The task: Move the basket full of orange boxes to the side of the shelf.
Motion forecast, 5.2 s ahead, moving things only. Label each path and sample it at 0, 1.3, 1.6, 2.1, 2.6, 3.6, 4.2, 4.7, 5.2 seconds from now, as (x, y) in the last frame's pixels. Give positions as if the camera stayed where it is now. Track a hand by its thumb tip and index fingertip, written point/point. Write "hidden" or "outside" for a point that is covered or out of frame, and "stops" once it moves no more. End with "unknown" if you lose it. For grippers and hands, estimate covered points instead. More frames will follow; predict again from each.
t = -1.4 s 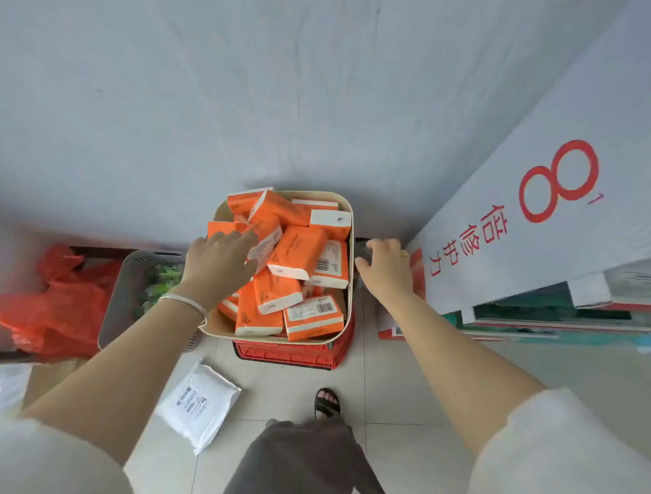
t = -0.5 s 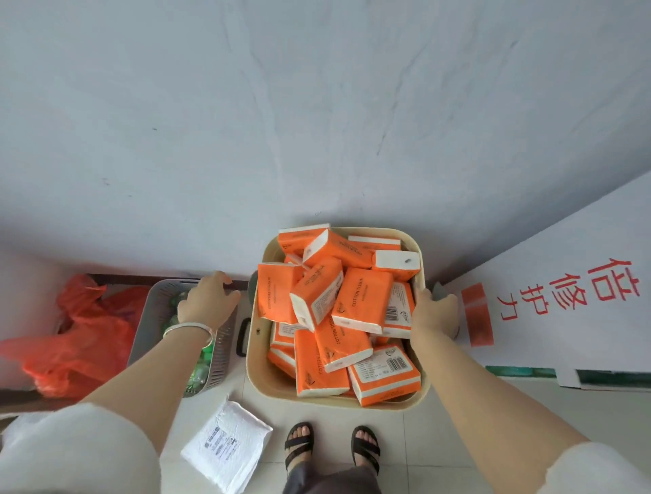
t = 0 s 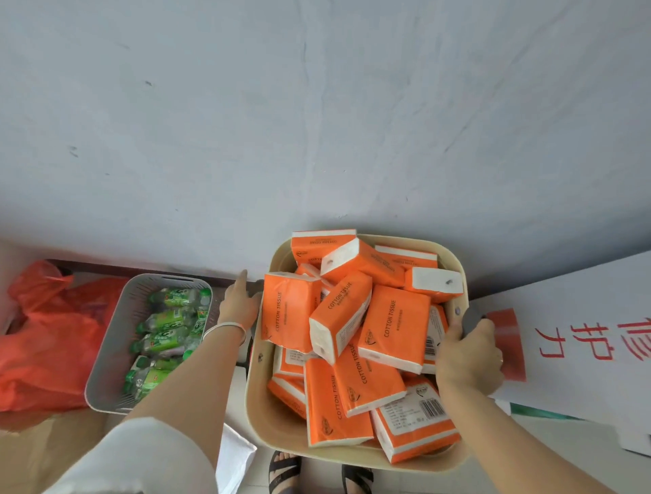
beige plastic basket with handles: (356, 351) (443, 465) outside outside hidden hidden outside outside outside
left hand: (258, 294)/(247, 277) (294, 409)/(273, 413) unknown
right hand: (459, 317)/(469, 333) outside outside outside unknown

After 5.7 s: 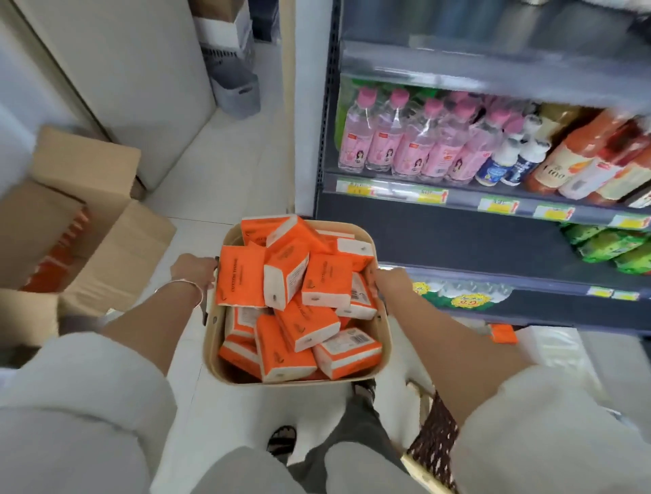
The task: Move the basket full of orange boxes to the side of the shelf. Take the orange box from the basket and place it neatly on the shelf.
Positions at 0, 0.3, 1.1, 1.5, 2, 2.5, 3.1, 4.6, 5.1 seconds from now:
beige plastic basket with handles: (297, 303) (284, 282) (280, 318) (312, 320) (330, 336) (326, 338) (329, 346) (336, 344) (336, 344)
orange tissue pack: (353, 252) (353, 252) (353, 252) (353, 252) (353, 252) (353, 252) (353, 252) (373, 289) (403, 307)
orange tissue pack: (296, 233) (296, 233) (296, 233) (296, 233) (296, 233) (296, 233) (296, 233) (329, 312) (333, 303)
left hand: (212, 267)/(208, 273) (200, 263)/(201, 275) (201, 348)/(212, 371) (251, 368)/(274, 382) (289, 387)/(298, 394) (300, 380)/(309, 390) (306, 377)/(300, 393) (304, 318)/(294, 308) (321, 306)/(311, 295)
right hand: (370, 260)/(372, 279) (335, 237)/(344, 243) (317, 268)/(315, 265) (330, 269)/(325, 265) (345, 287)/(341, 280) (337, 303)/(335, 298) (339, 309)/(337, 306) (326, 294)/(320, 281) (355, 281)/(356, 272)

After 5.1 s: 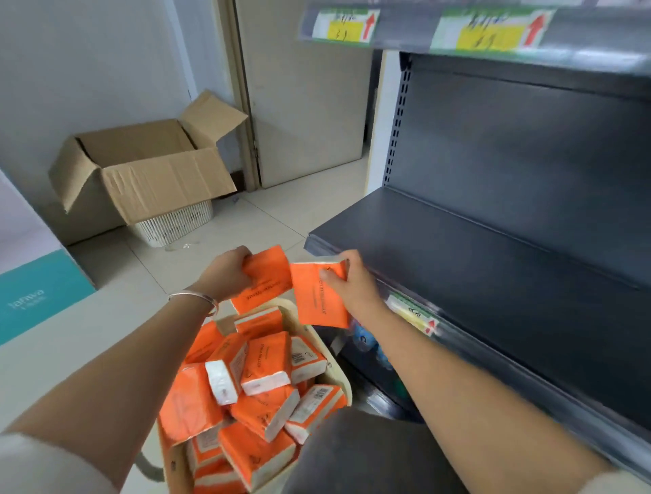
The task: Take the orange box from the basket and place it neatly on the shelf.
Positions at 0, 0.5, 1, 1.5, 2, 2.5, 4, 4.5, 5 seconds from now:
orange tissue pack: (319, 293) (429, 267) (466, 245) (457, 203) (469, 189) stops
orange tissue pack: (260, 278) (350, 253) (410, 214) (409, 196) (424, 194) (455, 208) (461, 201) stops
orange tissue pack: (267, 363) (267, 363) (267, 363) (267, 363) (267, 363) (267, 363) (267, 363) (285, 352) (359, 247)
orange tissue pack: (227, 368) (227, 368) (227, 368) (227, 368) (227, 368) (227, 368) (227, 368) (243, 346) (309, 225)
left hand: (250, 280)/(251, 259) (327, 267)/(328, 238) (395, 221)/(392, 201) (402, 200)/(395, 183) (416, 197)/(417, 199) (408, 213)/(402, 200) (242, 336)/(229, 327) (239, 336)/(236, 319) (295, 243)/(290, 223)
right hand: (320, 269)/(335, 261) (425, 248)/(443, 235) (460, 234)/(463, 207) (463, 201)/(469, 181) (440, 192)/(443, 183) (469, 207)/(471, 185) (259, 361)/(267, 325) (282, 347)/(281, 319) (369, 252)/(379, 223)

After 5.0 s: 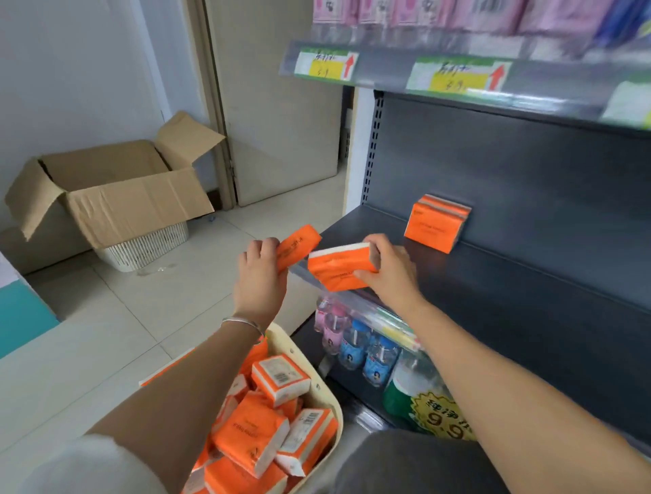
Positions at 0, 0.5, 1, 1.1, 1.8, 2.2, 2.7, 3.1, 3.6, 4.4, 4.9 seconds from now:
orange tissue pack: (344, 267) (429, 240) (425, 231) (429, 221) stops
orange tissue pack: (295, 249) (379, 231) (387, 237) (391, 241) (419, 242) (419, 239) (421, 234) stops
orange tissue pack: (281, 379) (281, 379) (281, 379) (281, 379) (281, 379) (281, 379) (281, 379) (281, 379) (274, 371) (261, 359) (264, 354)
orange tissue pack: (182, 447) (182, 447) (182, 447) (182, 447) (182, 447) (182, 447) (182, 447) (182, 447) (182, 447) (172, 443) (206, 382)
left hand: (282, 267)/(276, 247) (358, 242)/(361, 225) (366, 253)/(380, 234) (369, 255)/(383, 237) (382, 263)/(388, 242) (407, 248)/(401, 218) (333, 263)/(336, 243) (212, 363)/(222, 348) (213, 362)/(224, 356) (165, 438)/(167, 402) (205, 374)/(199, 339)
right hand: (355, 273)/(363, 244) (448, 249)/(457, 230) (423, 217)/(428, 214) (409, 219)/(412, 219) (431, 244)/(443, 227) (431, 240)/(443, 224) (385, 256)/(391, 241) (274, 364)/(272, 344) (255, 393)/(250, 390) (259, 369)/(246, 338) (265, 347)/(261, 320)

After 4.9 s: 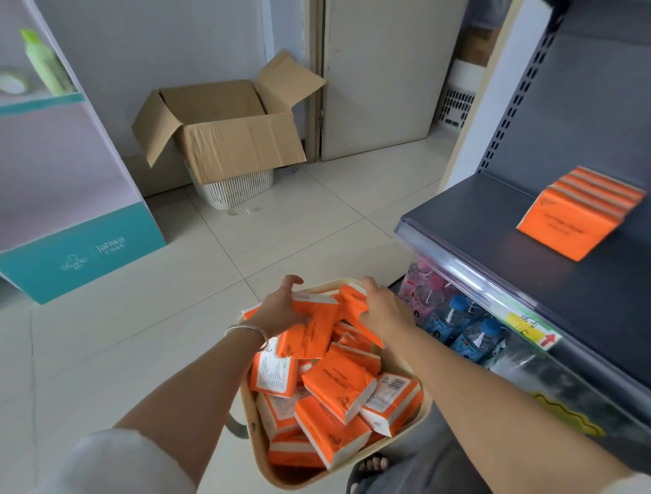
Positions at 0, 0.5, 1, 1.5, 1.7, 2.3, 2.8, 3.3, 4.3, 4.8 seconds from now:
orange tissue pack: (359, 312) (477, 189) (549, 227) (573, 227) (563, 221) stops
orange tissue pack: (307, 326) (429, 215) (519, 226) (546, 243) (547, 243) (544, 235) stops
orange tissue pack: (339, 384) (339, 384) (339, 384) (339, 384) (339, 384) (339, 384) (339, 384) (339, 383) (352, 312) (346, 327)
left hand: (308, 319)/(304, 284) (429, 215)/(426, 183) (525, 223)/(535, 195) (550, 233)/(578, 217) (553, 233)/(580, 214) (492, 222)/(499, 197) (308, 299)/(312, 281) (288, 358)/(311, 323) (350, 322)/(334, 295) (319, 324)/(311, 298)
right hand: (366, 306)/(363, 278) (499, 215)/(502, 174) (578, 235)/(571, 206) (610, 236)/(618, 222) (604, 242)/(612, 228) (568, 238)/(568, 215) (384, 308)/(379, 289) (341, 365)/(340, 348) (363, 328)/(365, 304) (354, 328)/(361, 305)

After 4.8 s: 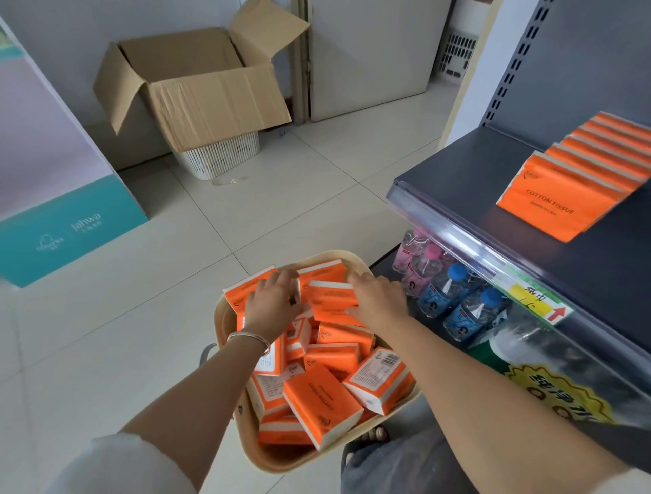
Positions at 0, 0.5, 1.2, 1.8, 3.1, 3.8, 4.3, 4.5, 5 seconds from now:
orange tissue pack: (336, 304) (344, 315) (349, 294) (539, 201) (551, 195) stops
orange tissue pack: (262, 348) (266, 333) (271, 318) (467, 203) (533, 222) stops
left hand: (305, 302)/(296, 274) (304, 321)/(256, 300) (278, 301)/(263, 302) (450, 210)/(439, 175) (512, 197)/(537, 177) (346, 252)/(351, 242) (301, 338)/(309, 318) (299, 351)/(312, 321) (303, 332)/(303, 306)
right hand: (343, 305)/(351, 280) (352, 312)/(359, 291) (355, 296)/(367, 277) (565, 215)/(597, 168) (561, 227)/(570, 201) (399, 268)/(399, 254) (347, 323)/(344, 312) (353, 332)/(348, 327) (356, 321)/(356, 320)

